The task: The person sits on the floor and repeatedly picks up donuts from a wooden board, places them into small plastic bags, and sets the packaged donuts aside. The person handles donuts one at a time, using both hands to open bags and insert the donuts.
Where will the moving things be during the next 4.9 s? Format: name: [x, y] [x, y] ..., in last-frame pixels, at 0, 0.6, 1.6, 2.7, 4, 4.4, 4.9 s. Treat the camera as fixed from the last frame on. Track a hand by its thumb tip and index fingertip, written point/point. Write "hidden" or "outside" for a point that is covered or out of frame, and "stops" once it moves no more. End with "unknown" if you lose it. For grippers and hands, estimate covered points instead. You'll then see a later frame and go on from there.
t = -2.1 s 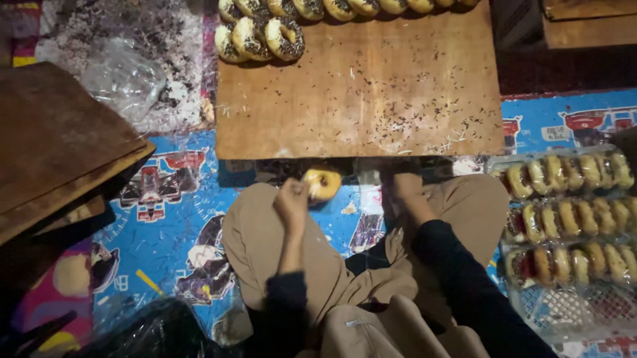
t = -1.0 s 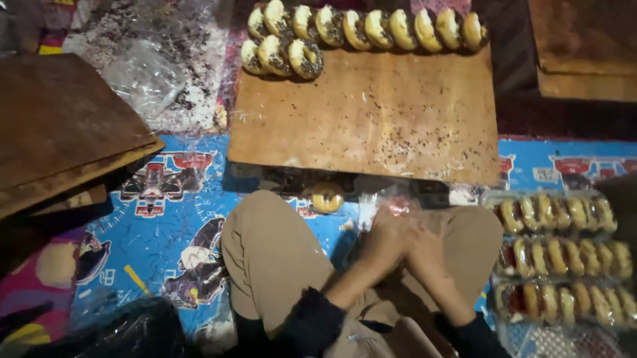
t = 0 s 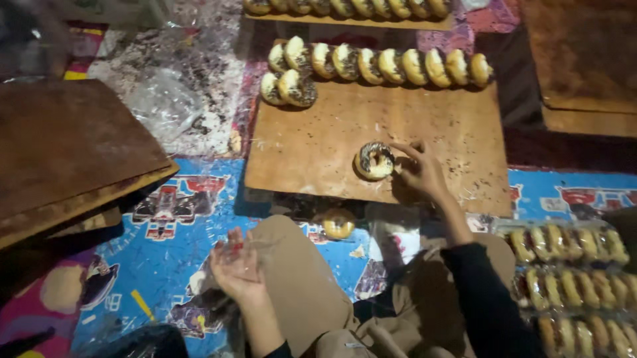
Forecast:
donut with chocolate sprinkles: [375, 161] [355, 243] [332, 240] [369, 312] [319, 301] [290, 271] [339, 219]
clear plastic bag with red logo: [242, 254] [298, 225] [335, 244] [378, 310] [322, 300] [291, 272] [340, 219]
left hand: [211, 253]/[220, 244] [272, 221]/[281, 206] [302, 245]/[307, 205] [351, 290]/[356, 269] [280, 264]/[279, 265] [265, 285]/[264, 287] [327, 221]/[319, 224]
right hand: [395, 171]/[394, 143] [354, 259]/[400, 210] [393, 283]/[385, 269] [393, 277]/[395, 265] [339, 260]/[336, 264] [319, 278]/[321, 273] [399, 223]/[400, 219]

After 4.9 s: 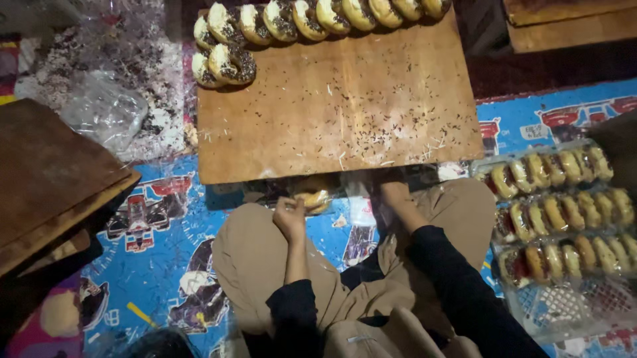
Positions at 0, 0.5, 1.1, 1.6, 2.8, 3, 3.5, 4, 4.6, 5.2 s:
donut with chocolate sprinkles: [312, 196] [319, 205] [314, 213] stops
donut with chocolate sprinkles: [232, 65] [232, 65] [232, 65] [232, 65] [338, 119] [330, 173] [303, 203] [366, 273] [291, 264] [312, 261]
clear plastic bag with red logo: [312, 196] [319, 205] [314, 213] stops
clear plastic bag with red logo: [383, 206] [378, 215] [372, 222] [297, 217] [252, 231] [261, 206] [295, 206] [364, 271] [291, 266] [311, 259]
left hand: [302, 199]/[295, 203] [336, 211]/[317, 194] [365, 237]/[346, 211] [273, 207]/[273, 195] [213, 236]/[242, 211] [223, 217]/[251, 185] [281, 209]/[284, 188] [348, 243]/[351, 231] [269, 252]/[276, 224] [290, 241]/[296, 236]
right hand: [380, 186]/[380, 182] [371, 194]/[376, 190] [380, 229]/[371, 226] [307, 233]/[285, 212] [330, 132]/[358, 87] [330, 192]/[371, 132] [322, 241]/[327, 206] [351, 246]/[356, 231] [385, 214]/[387, 187] [324, 236]/[317, 226]

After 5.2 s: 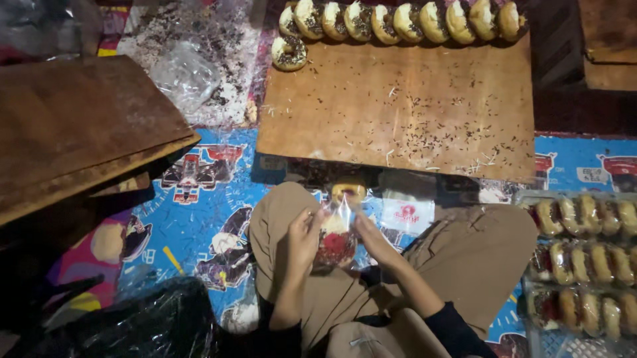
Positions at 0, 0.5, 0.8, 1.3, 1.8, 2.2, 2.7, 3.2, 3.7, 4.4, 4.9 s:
donut with chocolate sprinkles: [335, 240] [309, 243] [342, 204] [346, 188] [344, 193] stops
donut with chocolate sprinkles: [289, 53] [289, 53] [289, 53] [289, 53] [289, 53] [293, 55] [394, 124] [374, 199] [352, 190] [400, 261] [309, 214]
clear plastic bag with red logo: [335, 237] [308, 244] [341, 205] [345, 188] [344, 193] stops
clear plastic bag with red logo: [406, 213] [406, 213] [404, 214] [400, 205] [344, 158] [236, 207] [252, 209] [323, 185] [350, 192] [407, 261] [312, 213]
left hand: [321, 213]/[327, 211] [288, 256]/[287, 256] [316, 204]/[309, 204] [363, 200]/[347, 183] [338, 196]/[316, 158] [231, 208]/[231, 205] [242, 208]/[244, 203] [307, 177]/[311, 165] [344, 192]/[362, 169] [383, 225]/[380, 227] [298, 216]/[294, 191]
right hand: [352, 217]/[346, 209] [330, 244]/[331, 251] [404, 205]/[414, 205] [411, 209]/[405, 208] [353, 207]/[346, 171] [282, 72]/[293, 57] [404, 139]/[412, 100] [361, 215]/[404, 157] [376, 224]/[394, 195] [394, 226]/[390, 210] [392, 228]/[389, 202]

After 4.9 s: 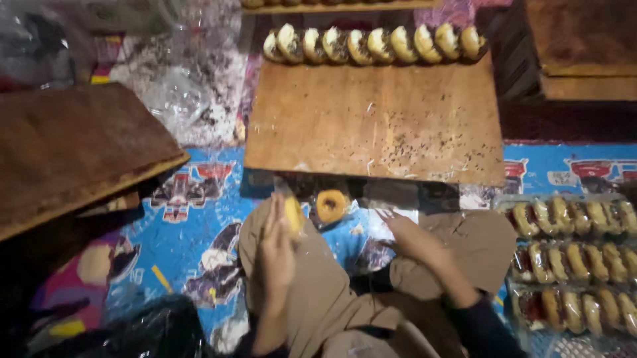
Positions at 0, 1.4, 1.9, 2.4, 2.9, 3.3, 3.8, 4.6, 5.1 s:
donut wrapped in clear plastic: hidden hidden [303, 209] [284, 246] [578, 267] [610, 347] [620, 340] outside outside
donut with chocolate sprinkles: hidden hidden [304, 223] [289, 262] [565, 276] [590, 345] [594, 340] outside outside
donut with chocolate sprinkles: [330, 205] hidden [307, 239] [294, 276] [550, 285] [572, 345] [573, 341] outside outside
donut with chocolate sprinkles: [292, 216] [335, 195] [306, 241] [298, 282] [599, 292] [602, 346] [590, 340] [549, 338] [549, 338]
clear plastic bag with red logo: hidden hidden [304, 223] [289, 261] [566, 276] [591, 345] [595, 340] outside outside
clear plastic bag with red logo: [330, 205] hidden [307, 239] [294, 276] [550, 285] [572, 345] [573, 341] outside outside
clear plastic bag with red logo: [290, 212] [335, 193] [304, 238] [297, 282] [611, 291] [608, 346] [592, 339] [549, 338] [549, 338]
clear plastic bag with red logo: hidden [398, 219] [398, 219] [398, 219] [398, 219] [398, 219] [398, 219] [391, 225] [450, 203]
left hand: [283, 219]/[278, 196] [322, 204]/[315, 201] [311, 259]/[289, 219] [310, 291]/[276, 230] [445, 290]/[432, 224] [405, 267]/[405, 250] [395, 256]/[400, 243] [322, 267]/[321, 258] [450, 238]/[457, 228]
right hand: [376, 231]/[373, 207] [336, 200]/[356, 194] [313, 263]/[320, 201] [302, 309]/[288, 244] [532, 304]/[576, 285] [549, 341]/[590, 334] [531, 344]/[591, 327] [397, 212]/[400, 211] [433, 223]/[439, 198]

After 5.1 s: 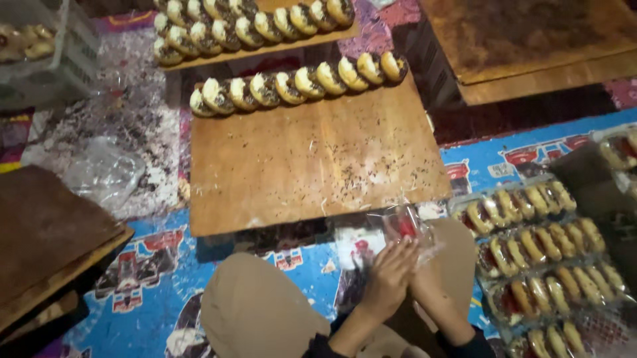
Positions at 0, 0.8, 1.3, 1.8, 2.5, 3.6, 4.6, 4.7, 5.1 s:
donut with chocolate sprinkles: [394, 67] [400, 114] [345, 247] [310, 268] [315, 280] [343, 332] [315, 324] [318, 327] [275, 287]
clear plastic bag with red logo: [403, 231] [237, 285] [287, 244] [295, 261] [305, 273] [340, 325] [315, 327] [318, 330] [275, 287]
left hand: [410, 269]/[415, 256] [246, 276]/[252, 267] [259, 249]/[276, 228] [294, 282]/[294, 237] [307, 267]/[319, 260] [326, 309]/[328, 301] [288, 304]/[296, 302] [292, 308]/[297, 309] [242, 298]/[243, 294]
right hand: [394, 252]/[392, 227] [408, 129]/[403, 110] [357, 275]/[357, 249] [325, 300]/[353, 226] [346, 312]/[328, 308] [339, 317]/[339, 304] [324, 306]/[309, 282] [326, 307]/[309, 284] [300, 264]/[299, 267]

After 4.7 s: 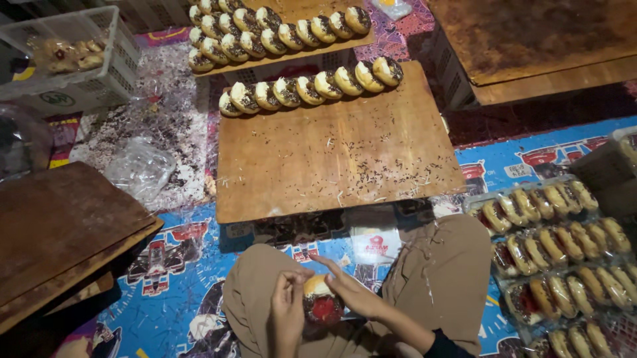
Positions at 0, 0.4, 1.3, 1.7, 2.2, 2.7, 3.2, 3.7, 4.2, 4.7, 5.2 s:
donut with chocolate sprinkles: [322, 299] [284, 266] [319, 241] [318, 240] [318, 240] [318, 240] [318, 240] [318, 240] hidden hidden hidden
donut with chocolate sprinkles: [387, 72] [387, 72] [387, 72] [387, 72] [387, 72] [387, 72] [399, 106] [373, 190] [352, 247] [346, 254] [326, 251]
clear plastic bag with red logo: [322, 302] [284, 266] [319, 241] [318, 240] [318, 240] [318, 240] [318, 240] [318, 240] hidden hidden hidden
clear plastic bag with red logo: [376, 244] [376, 244] [367, 242] [387, 229] [375, 209] [274, 212] [250, 253] [299, 229] [298, 240] [288, 252] [278, 266]
left hand: [298, 279]/[303, 281] [254, 270]/[254, 268] [317, 238]/[303, 237] [391, 248]/[396, 240] [395, 241]/[403, 227] [258, 216]/[264, 210] [256, 248]/[262, 241] [276, 232]/[288, 223] [286, 237]/[292, 222] [287, 239]/[291, 225] [309, 272]/[316, 214]
right hand: [329, 276]/[315, 258] [308, 243]/[306, 247] [367, 232]/[369, 229] [384, 252]/[377, 234] [375, 225]/[361, 204] [363, 99]/[369, 96] [404, 120]/[400, 102] [374, 209]/[382, 191] [358, 268]/[384, 224] [360, 275]/[381, 218] [338, 274]/[370, 218]

